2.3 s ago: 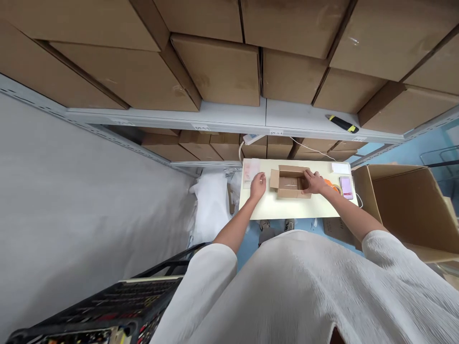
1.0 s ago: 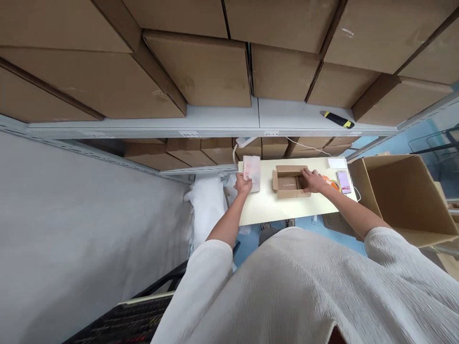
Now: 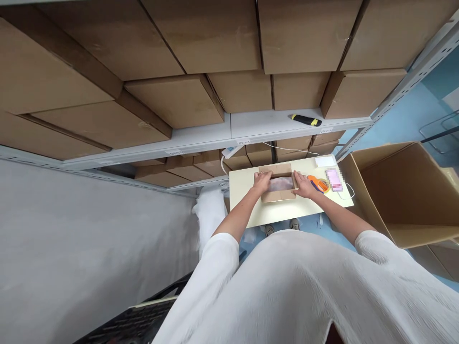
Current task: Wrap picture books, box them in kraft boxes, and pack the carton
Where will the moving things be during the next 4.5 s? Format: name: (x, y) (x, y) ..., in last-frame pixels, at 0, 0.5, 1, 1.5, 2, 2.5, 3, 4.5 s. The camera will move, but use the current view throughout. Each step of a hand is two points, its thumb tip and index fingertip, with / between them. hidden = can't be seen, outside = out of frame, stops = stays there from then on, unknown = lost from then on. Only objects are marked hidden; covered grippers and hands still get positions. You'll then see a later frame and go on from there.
orange and blue tape dispenser: (318, 183) (318, 183) (318, 183) (318, 183) (318, 183) (318, 183) (315, 183) (279, 172)
left hand: (270, 182)/(274, 178) (255, 181)/(253, 174) (267, 204)/(268, 183) (266, 186)/(262, 174) (266, 187)/(263, 172) (268, 191)/(270, 182) stops
right hand: (292, 191)/(292, 170) (301, 174)/(301, 168) (296, 179)/(293, 172) (294, 173)/(294, 167) (290, 171)/(289, 167) (287, 192)/(286, 180) (315, 188)/(317, 181) (287, 172)/(285, 167)

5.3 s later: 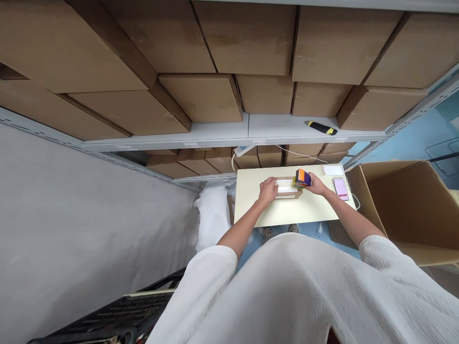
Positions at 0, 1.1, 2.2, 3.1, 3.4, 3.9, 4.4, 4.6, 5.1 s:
orange and blue tape dispenser: (302, 179) (290, 179) (280, 180) (284, 182) (309, 181) (319, 183) (308, 183) (307, 183) (310, 186)
left hand: (276, 185)/(278, 180) (266, 181)/(259, 175) (270, 187)/(264, 184) (275, 193)/(274, 179) stops
right hand: (300, 186)/(304, 179) (296, 185)/(298, 179) (292, 185)/(290, 178) (296, 187)/(292, 180) (320, 185)/(317, 179) (327, 188)/(324, 182) (315, 187)/(311, 179) (314, 185)/(310, 178) (306, 191)/(315, 187)

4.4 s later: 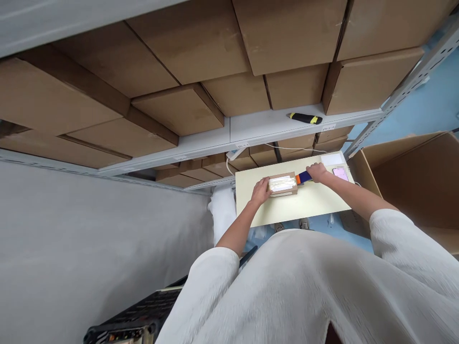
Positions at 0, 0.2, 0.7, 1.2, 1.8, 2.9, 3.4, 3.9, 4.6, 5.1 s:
orange and blue tape dispenser: (304, 177) (303, 177) (307, 179) (310, 167) (264, 127) (259, 121) stops
left hand: (271, 191)/(270, 177) (271, 191)/(270, 177) (272, 190)/(270, 175) (272, 190)/(271, 177) (273, 191)/(273, 178) (287, 186)/(291, 174) (319, 181)/(322, 175) (329, 170)/(331, 164) (330, 169)/(332, 164) (332, 160)/(332, 155)
right hand: (313, 180)/(309, 172) (312, 178)/(308, 171) (304, 185)/(314, 180) (317, 167)/(318, 171) (271, 131)/(270, 122) (340, 168)/(337, 168) (346, 165)/(343, 165) (339, 161)/(339, 156) (340, 159)/(338, 156) (336, 158)/(333, 154)

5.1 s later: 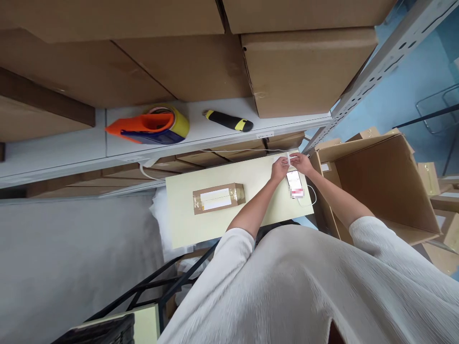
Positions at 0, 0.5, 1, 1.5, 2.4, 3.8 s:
white shipping label: (288, 159) (287, 160) (287, 159) (281, 161) (257, 169) (226, 194)
left hand: (288, 166)/(288, 160) (288, 166)/(288, 160) (281, 167)/(284, 162) (264, 169)/(262, 164) (249, 174)/(242, 163) (211, 199)/(205, 191)
right hand: (291, 164)/(289, 158) (288, 164)/(289, 158) (296, 164)/(293, 164) (300, 167)/(296, 163) (266, 175)/(266, 167) (236, 194)/(235, 186)

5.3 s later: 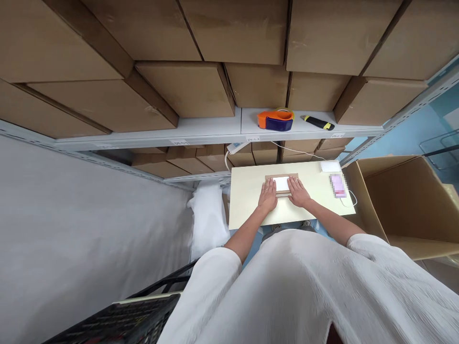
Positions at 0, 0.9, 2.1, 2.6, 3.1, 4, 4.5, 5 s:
small kraft box: (282, 184) (290, 187) (420, 196) (403, 194) (385, 196) (355, 193) (349, 192) (345, 193)
white shipping label: (282, 183) (290, 186) (421, 196) (405, 193) (387, 196) (356, 192) (349, 191) (346, 193)
right hand: (288, 196)/(287, 178) (299, 198)/(300, 173) (412, 210)/(418, 208) (391, 205)/(389, 205) (372, 206)/(373, 204) unknown

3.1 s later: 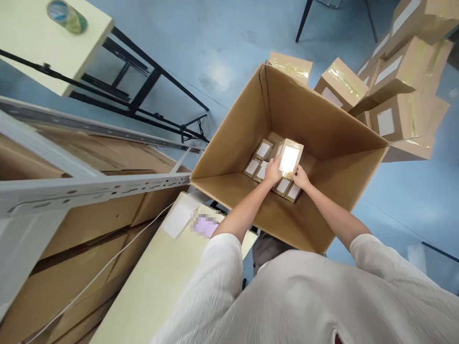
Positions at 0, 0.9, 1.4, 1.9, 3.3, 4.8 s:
small kraft box: (289, 159) (275, 153) (271, 153) (271, 155) (272, 155) hidden
white shipping label: (289, 159) (274, 153) (270, 153) (271, 154) (272, 155) hidden
left hand: (281, 173)/(281, 156) (273, 162)/(272, 150) (270, 168)/(270, 160) (263, 172)/(263, 166) (274, 172)/(276, 165) (185, 338)/(175, 322)

